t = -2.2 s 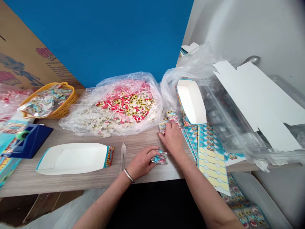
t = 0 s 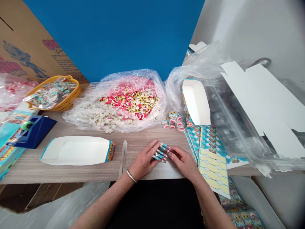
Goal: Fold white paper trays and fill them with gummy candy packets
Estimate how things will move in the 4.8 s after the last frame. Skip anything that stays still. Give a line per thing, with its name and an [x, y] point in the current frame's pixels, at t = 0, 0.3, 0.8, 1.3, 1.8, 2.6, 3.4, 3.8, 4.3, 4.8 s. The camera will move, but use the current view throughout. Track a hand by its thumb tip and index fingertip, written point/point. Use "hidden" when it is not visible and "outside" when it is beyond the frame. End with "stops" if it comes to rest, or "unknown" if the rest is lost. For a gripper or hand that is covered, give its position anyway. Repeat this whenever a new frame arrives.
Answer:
left hand: [158, 159]/[161, 144] [158, 158]/[163, 147] [157, 157]/[163, 149] [158, 157]/[162, 149] [164, 157]/[163, 136] [159, 158]/[161, 147] [159, 157]/[162, 148] [160, 158]/[163, 144] [159, 157]/[163, 146] [161, 158]/[162, 136]
right hand: [170, 153]/[166, 148] [171, 150]/[167, 152] [175, 146]/[172, 145] [171, 146]/[170, 142] [172, 147]/[169, 146] [169, 131]/[168, 133] [171, 119]/[173, 114] [168, 143]/[161, 139] [168, 148]/[164, 143] [164, 153]/[160, 144]

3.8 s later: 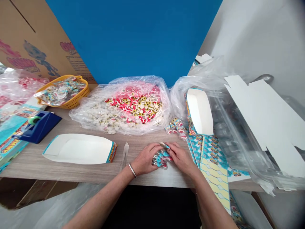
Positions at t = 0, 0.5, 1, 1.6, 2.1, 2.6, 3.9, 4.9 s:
white paper tray with blue rim: [80, 149] [80, 149] [80, 149] [80, 149] [80, 149] [105, 156] [140, 158] [131, 161]
stack of gummy candy packets: [162, 157] [161, 156] [160, 156] [159, 159] [160, 157] [85, 161] [111, 161] [99, 160]
left hand: [160, 164]/[165, 150] [160, 163]/[164, 152] [162, 164]/[164, 142] [155, 163]/[164, 144] [66, 140]/[56, 127] [75, 163]/[79, 152] [102, 168]/[102, 153] [91, 164]/[95, 153]
right hand: [169, 150]/[163, 145] [169, 155]/[165, 149] [165, 159]/[162, 149] [161, 164]/[161, 150] [159, 161]/[159, 153] [84, 165]/[89, 159] [111, 160]/[118, 162] [100, 161]/[107, 161]

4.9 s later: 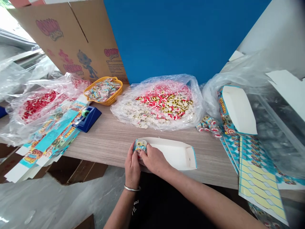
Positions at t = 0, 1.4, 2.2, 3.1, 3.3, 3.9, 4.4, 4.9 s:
white paper tray with blue rim: [166, 153] [151, 148] stops
stack of gummy candy packets: [141, 149] [131, 147] stops
stack of gummy candy packets: hidden [201, 141] [210, 151] [210, 155] [211, 156] [212, 156] [211, 157] [209, 153]
left hand: [135, 151]/[135, 142] [190, 158]/[195, 155] [203, 153]/[212, 146] [208, 157]/[212, 155] [205, 156]/[212, 155] [210, 159]/[214, 152] [206, 158]/[213, 155] [204, 157]/[212, 154]
right hand: [142, 150]/[145, 151] [205, 150]/[202, 145] [219, 138]/[215, 130] [214, 140]/[219, 135] [218, 152]/[218, 142] [216, 140]/[212, 141] [211, 142]/[208, 139] [216, 149]/[211, 146]

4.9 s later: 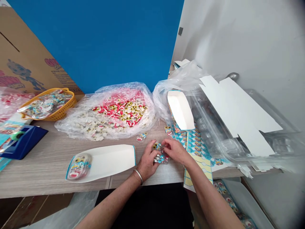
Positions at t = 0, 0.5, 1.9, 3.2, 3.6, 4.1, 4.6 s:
stack of gummy candy packets: [160, 155] [161, 157] [162, 160] [160, 158] [162, 156] [93, 166] [96, 163]
left hand: [157, 159]/[161, 155] [160, 160]/[161, 150] [159, 165]/[164, 156] [160, 164]/[162, 145] [158, 174]/[158, 151] [72, 165]/[80, 158] [83, 168]/[86, 157]
right hand: [165, 149]/[162, 148] [165, 138]/[167, 139] [146, 139]/[145, 139] [165, 164]/[160, 151] [166, 161]/[164, 154] [86, 170]/[95, 164] [91, 164]/[102, 167]

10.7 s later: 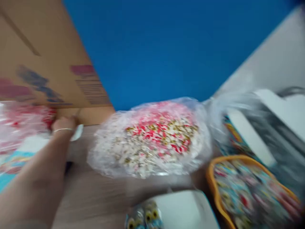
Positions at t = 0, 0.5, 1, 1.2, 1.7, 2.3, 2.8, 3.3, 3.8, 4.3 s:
yellow basket of candy packets: hidden [267, 215] [280, 222] outside stops

